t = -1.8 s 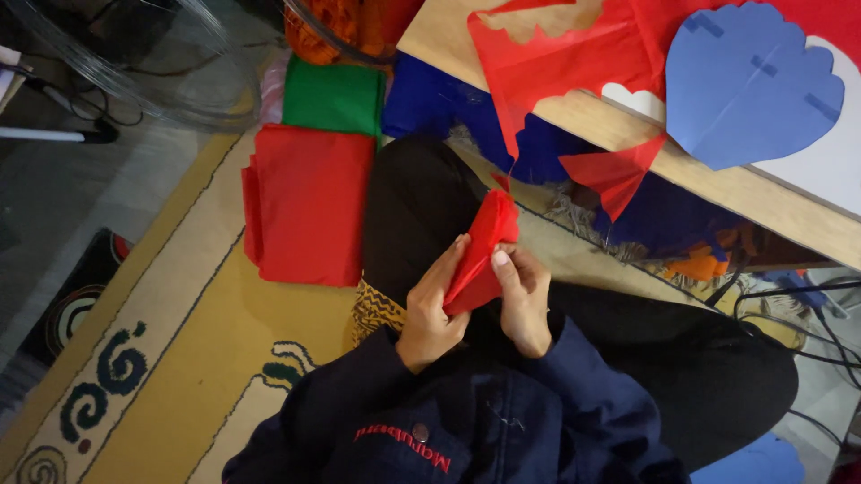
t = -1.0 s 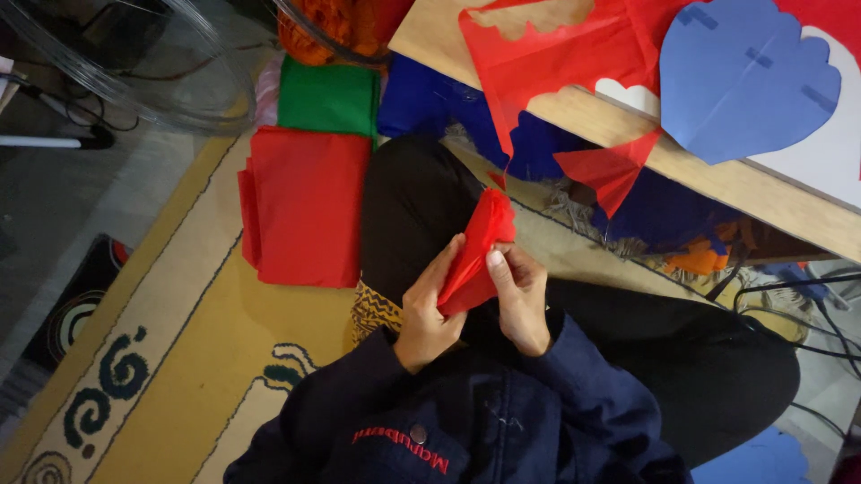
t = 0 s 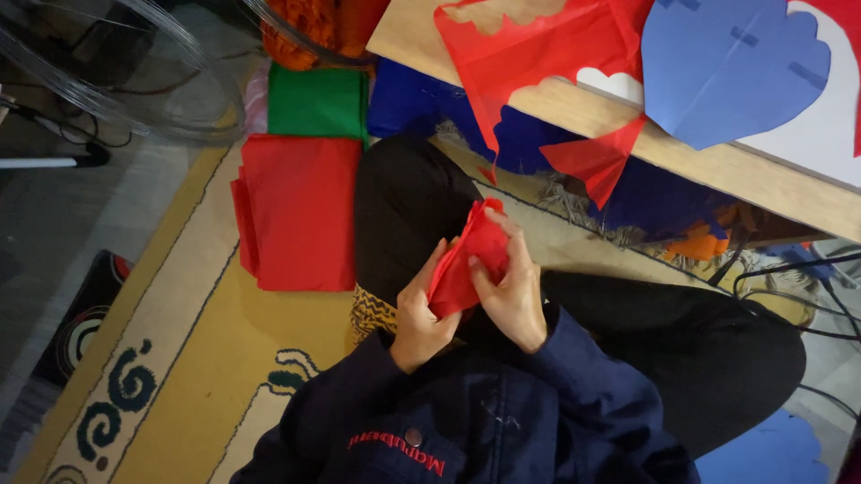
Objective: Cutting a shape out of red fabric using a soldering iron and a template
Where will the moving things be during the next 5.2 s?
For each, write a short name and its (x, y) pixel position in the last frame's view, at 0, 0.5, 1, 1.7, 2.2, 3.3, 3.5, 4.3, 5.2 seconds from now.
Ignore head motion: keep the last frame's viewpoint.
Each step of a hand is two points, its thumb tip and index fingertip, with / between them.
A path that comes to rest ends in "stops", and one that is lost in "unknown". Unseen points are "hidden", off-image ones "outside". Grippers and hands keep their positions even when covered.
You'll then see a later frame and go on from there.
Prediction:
red scalloped fabric cutout: (470, 259) (469, 260) (455, 239) (618, 141) stops
blue petal-shaped template: (730, 67) (730, 67) (730, 67) (748, 66) (856, 100) (814, 71) (710, 126) (686, 169) (685, 171)
large red fabric sheet: (603, 27) (603, 27) (603, 27) outside outside outside outside outside outside
left hand: (460, 295)/(446, 240) (456, 298)/(447, 242) (459, 286)/(415, 235) (572, 96)/(587, 2) (555, 49)/(561, 29) outside outside outside outside
right hand: (472, 257)/(489, 203) (470, 264)/(490, 209) (460, 265)/(498, 192) (700, 169)/(733, 93) outside outside (837, 125)/(833, 139) (801, 161)/(792, 166) (799, 166)/(788, 170)

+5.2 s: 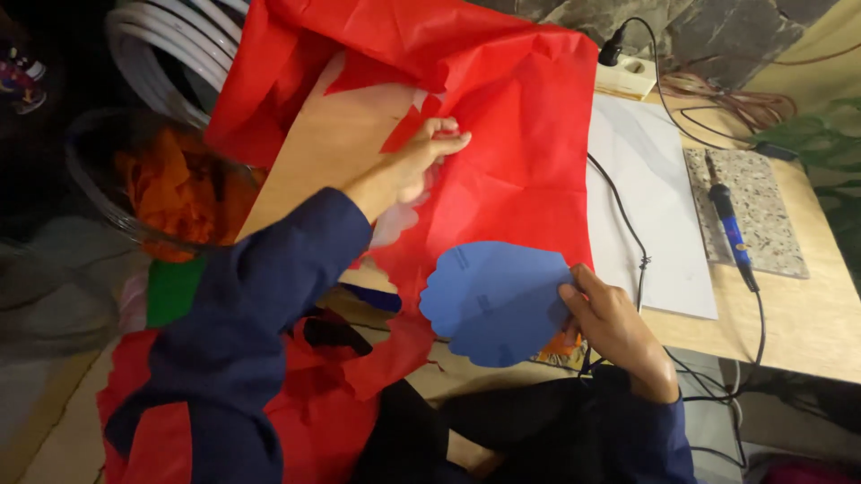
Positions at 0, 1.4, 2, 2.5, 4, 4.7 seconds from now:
blue petal-shaped template: (496, 302) hidden (438, 196) (446, 181) (480, 215) (467, 239)
large red fabric sheet: (471, 121) (420, 149) (407, 98) (391, 98) (472, 131) (468, 137)
left hand: (464, 134)/(449, 125) (495, 249)/(511, 207) (458, 259)/(456, 210) (437, 224)/(451, 184) (275, 133)/(276, 103) (436, 174)/(430, 176)

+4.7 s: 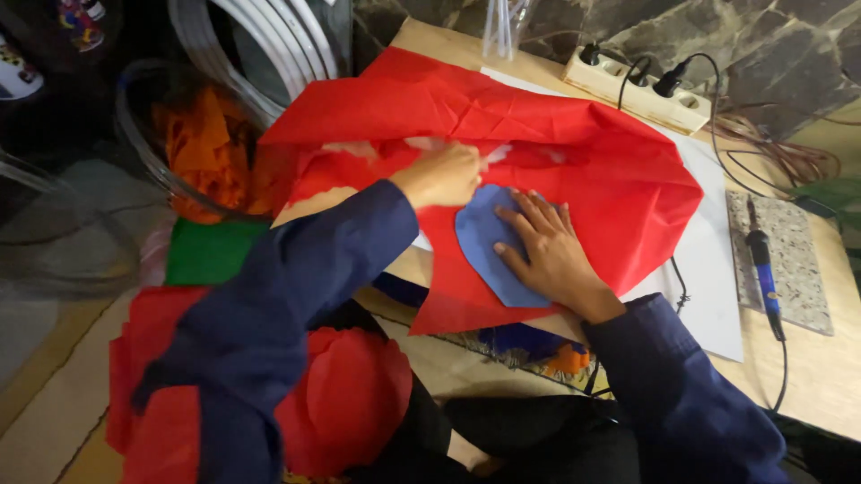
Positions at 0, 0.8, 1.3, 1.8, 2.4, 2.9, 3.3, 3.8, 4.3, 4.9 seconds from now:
blue petal-shaped template: (504, 245) (510, 222) (512, 210) (502, 211) (496, 213) stops
large red fabric sheet: (518, 148) (513, 146) (488, 142) (484, 149) stops
left hand: (480, 179)/(473, 180) (459, 136)/(463, 129) (466, 241)/(460, 184) (469, 257)/(451, 163) (466, 248)/(459, 169) (466, 247)/(460, 167) (467, 248)/(457, 166) (470, 249)/(464, 191) (467, 247)/(460, 191) (468, 251)/(456, 185)
right hand: (496, 247)/(497, 209) (500, 224)/(509, 188) (517, 203)/(533, 166) (508, 190)/(530, 141) (509, 198)/(521, 148) (519, 199)/(517, 152) (517, 199)/(512, 162) (514, 199)/(509, 159) (468, 222)/(465, 185) (465, 228)/(464, 185)

